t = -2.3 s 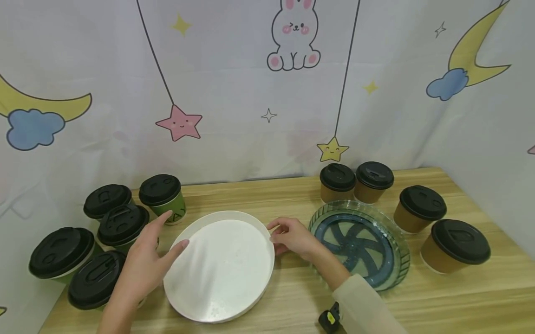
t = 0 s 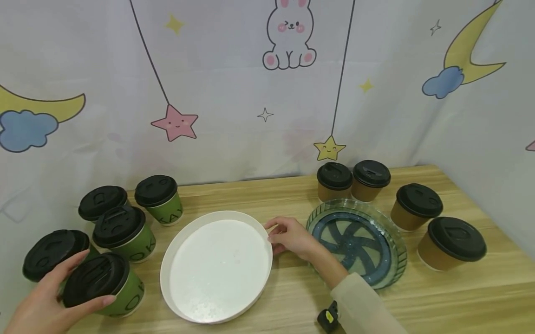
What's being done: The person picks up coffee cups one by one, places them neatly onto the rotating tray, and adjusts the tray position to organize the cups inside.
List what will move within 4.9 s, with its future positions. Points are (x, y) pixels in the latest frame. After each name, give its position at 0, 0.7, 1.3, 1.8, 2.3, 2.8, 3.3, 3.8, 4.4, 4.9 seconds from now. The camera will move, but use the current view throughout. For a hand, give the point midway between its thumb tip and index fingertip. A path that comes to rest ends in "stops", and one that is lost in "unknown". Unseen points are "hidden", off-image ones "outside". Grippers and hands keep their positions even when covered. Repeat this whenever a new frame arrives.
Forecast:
green coffee cup with black lid: (104, 285) (104, 285) (102, 286) (103, 285) (107, 281) (115, 273) (133, 260) (169, 257) (211, 268) (223, 275)
left hand: (97, 267) (97, 270) (96, 271) (95, 270) (98, 263) (106, 256) (126, 247) (166, 246) (210, 255) (225, 264)

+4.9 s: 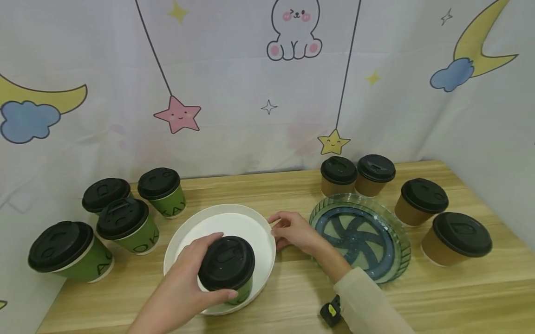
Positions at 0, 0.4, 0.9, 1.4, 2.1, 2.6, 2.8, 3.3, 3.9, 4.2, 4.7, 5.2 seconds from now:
left hand: (229, 258) (233, 262) (221, 260) (181, 242) (148, 236) (139, 238) (139, 238) (138, 238) (136, 238) (133, 238) stops

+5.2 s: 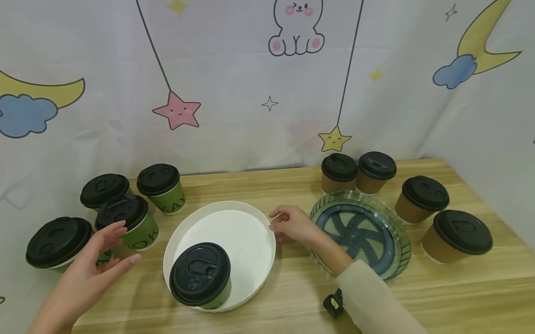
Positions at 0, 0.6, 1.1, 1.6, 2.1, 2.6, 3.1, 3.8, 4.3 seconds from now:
left hand: (130, 236) (122, 235) (114, 236) (110, 236) (112, 236) (110, 237) (111, 237) (103, 238) (104, 238)
right hand: (264, 222) (265, 226) (264, 221) (265, 228) (264, 223) (267, 232) (264, 224) (266, 230) (265, 231)

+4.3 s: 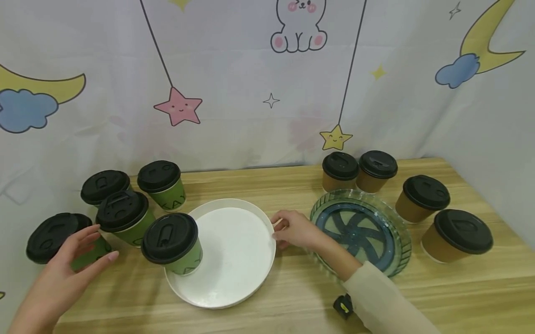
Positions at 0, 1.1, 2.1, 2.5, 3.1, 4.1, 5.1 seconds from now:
green coffee cup with black lid: (64, 241) (64, 241) (69, 244) (69, 244) (69, 245) (83, 271) (154, 287)
left hand: (105, 234) (68, 223) (51, 232) (53, 233) (55, 235) (70, 253) (148, 273)

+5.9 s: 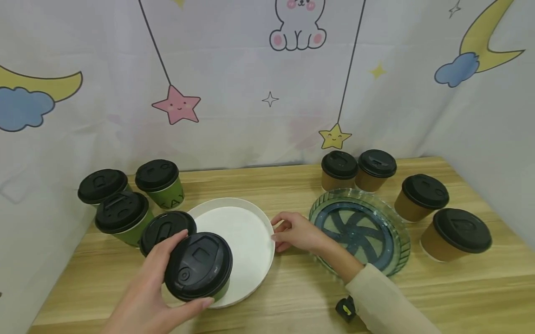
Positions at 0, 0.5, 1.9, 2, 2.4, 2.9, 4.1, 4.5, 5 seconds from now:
left hand: (200, 259) (208, 259) (205, 263) (205, 263) (204, 265) (204, 264) (145, 257) (110, 240) (99, 232)

